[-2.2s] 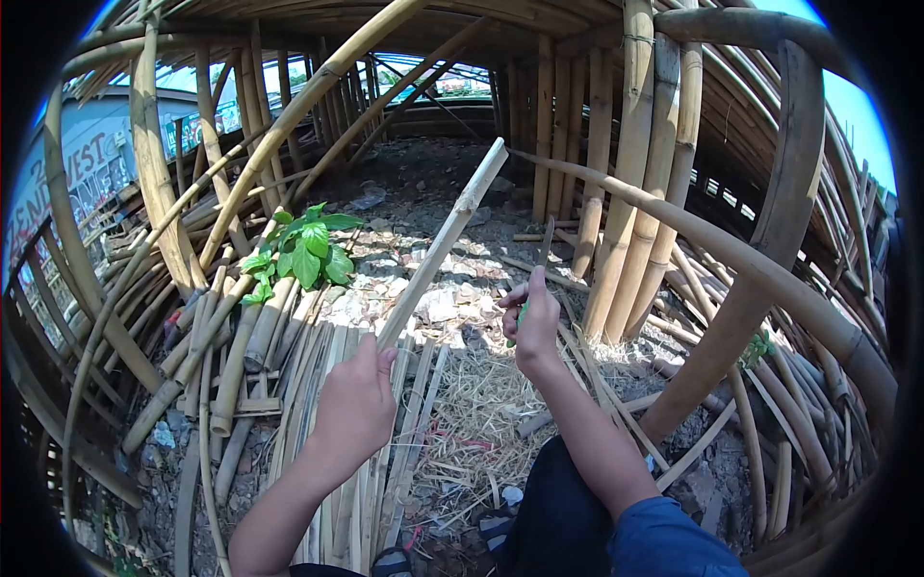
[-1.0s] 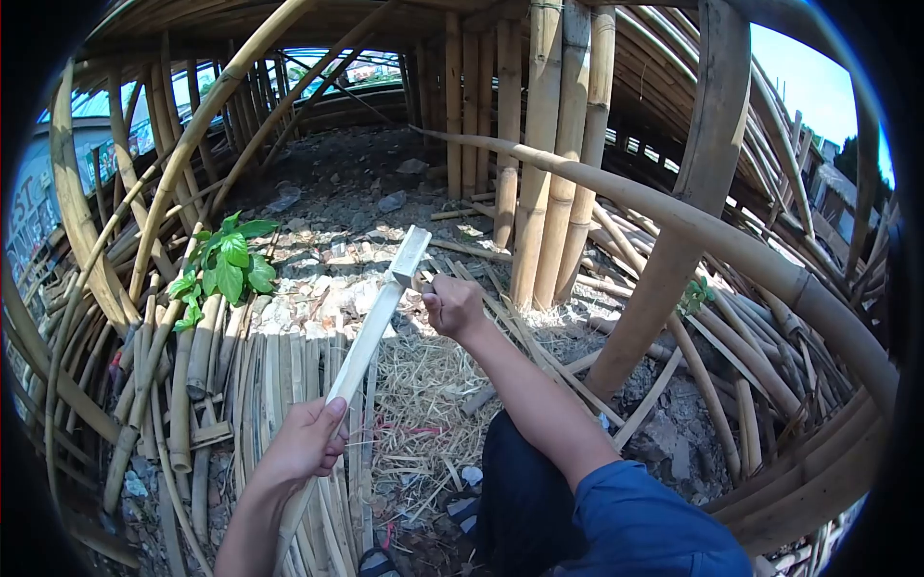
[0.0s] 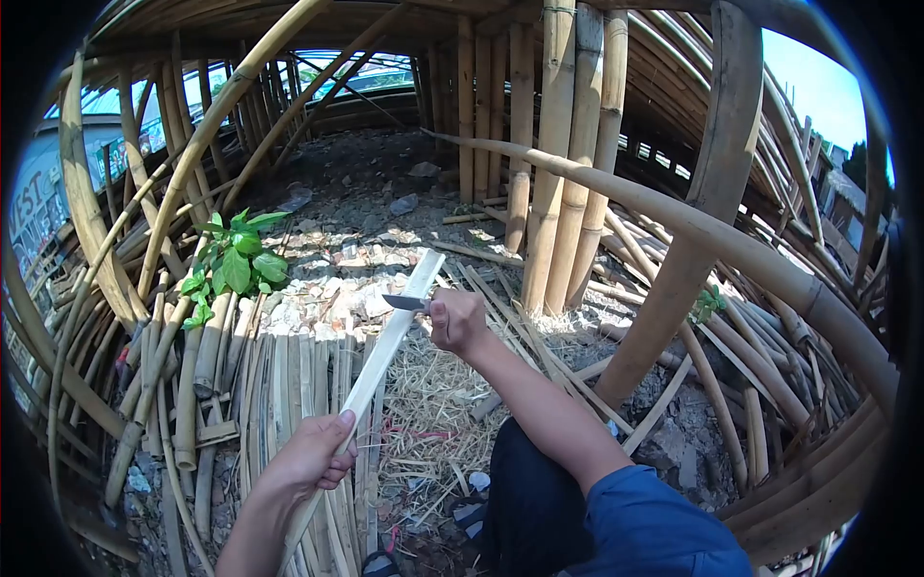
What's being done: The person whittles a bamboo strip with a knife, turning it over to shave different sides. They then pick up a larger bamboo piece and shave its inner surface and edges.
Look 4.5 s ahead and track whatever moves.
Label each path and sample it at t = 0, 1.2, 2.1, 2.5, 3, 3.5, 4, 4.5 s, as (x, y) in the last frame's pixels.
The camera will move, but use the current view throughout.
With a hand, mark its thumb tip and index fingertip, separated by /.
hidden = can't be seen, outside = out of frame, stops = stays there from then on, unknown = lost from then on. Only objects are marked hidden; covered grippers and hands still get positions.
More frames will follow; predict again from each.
pale flat bamboo strip: (370, 381) (415, 393) (353, 389) (348, 391) (343, 397) (367, 412) (353, 392) (380, 414)
knife with green handle: (420, 304) hidden (393, 328) (461, 253) (375, 342) (499, 264) (387, 350) (478, 258)
left hand: (349, 411)/(351, 449) (360, 440)/(362, 488) (336, 413)/(340, 450) (327, 421)/(330, 460) (328, 422)/(333, 458) (337, 450)/(337, 485) (339, 427)/(345, 460) (352, 448)/(358, 483)
right hand: (432, 298)/(442, 312) (486, 257)/(476, 284) (403, 313)/(419, 326) (458, 267)/(456, 283) (391, 334)/(406, 353) (507, 264)/(490, 296) (395, 335)/(413, 349) (491, 253)/(486, 283)

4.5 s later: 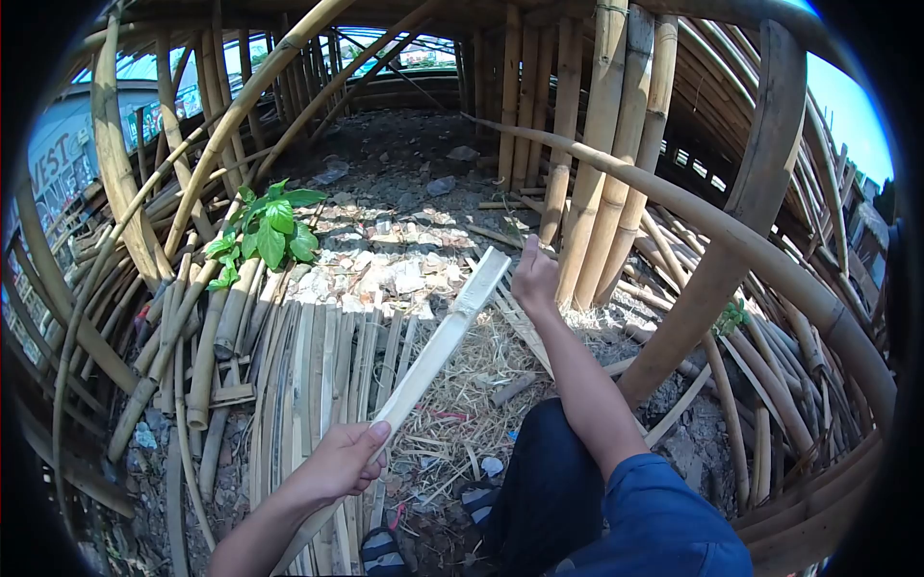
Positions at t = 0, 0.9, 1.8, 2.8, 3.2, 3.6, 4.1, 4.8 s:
pale flat bamboo strip: (414, 385) (409, 371) (391, 379) (373, 361) (377, 372) (376, 379) (365, 370) (359, 382)
knife with green handle: (521, 242) (461, 307) (444, 296) (424, 304) (438, 305) (468, 284) (420, 293) (510, 248)
left hand: (382, 417)/(383, 454) (382, 406)/(385, 434) (370, 407)/(368, 443) (357, 403)/(358, 432) (360, 406)/(357, 435) (358, 412)/(357, 443) (349, 405)/(349, 433) (341, 419)/(342, 444)
right hand: (535, 239)/(525, 268) (473, 293)/(486, 307) (460, 286)/(471, 305) (442, 297)/(449, 320) (448, 291)/(466, 305) (477, 277)/(485, 291) (437, 294)/(439, 314) (519, 249)/(517, 275)

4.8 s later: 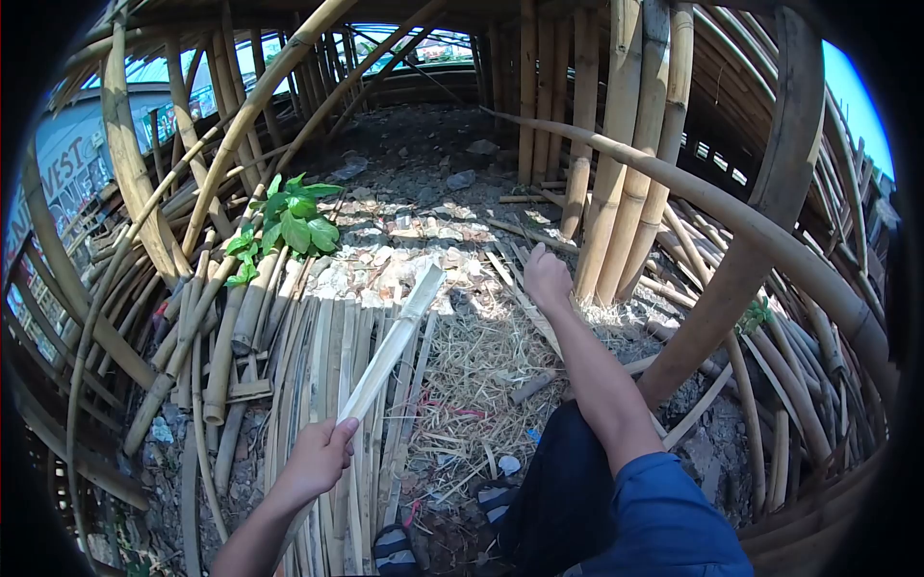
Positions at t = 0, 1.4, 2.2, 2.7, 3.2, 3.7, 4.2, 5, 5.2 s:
pale flat bamboo strip: (372, 381) (360, 373) (348, 384) (373, 385) (342, 363) (364, 376) (370, 368) (368, 364) (365, 371)
knife with green handle: (530, 242) (426, 306) (526, 237) (424, 302) (527, 255) (397, 318) (383, 364) (393, 338) (397, 340)
left hand: (353, 419)/(353, 444) (345, 415)/(338, 438) (333, 434)/(323, 456) (355, 429)/(342, 453) (319, 421)/(314, 435) (344, 425)/(336, 433) (364, 429)/(355, 435) (354, 415)/(343, 422) (351, 418)/(341, 425)
right hand: (539, 244)/(537, 271) (446, 298)/(451, 324) (540, 243)/(539, 271) (443, 297)/(450, 321) (541, 248)/(535, 279) (414, 326)/(436, 341) (392, 358)/(422, 359) (409, 317)/(432, 323) (414, 317)/(437, 323)

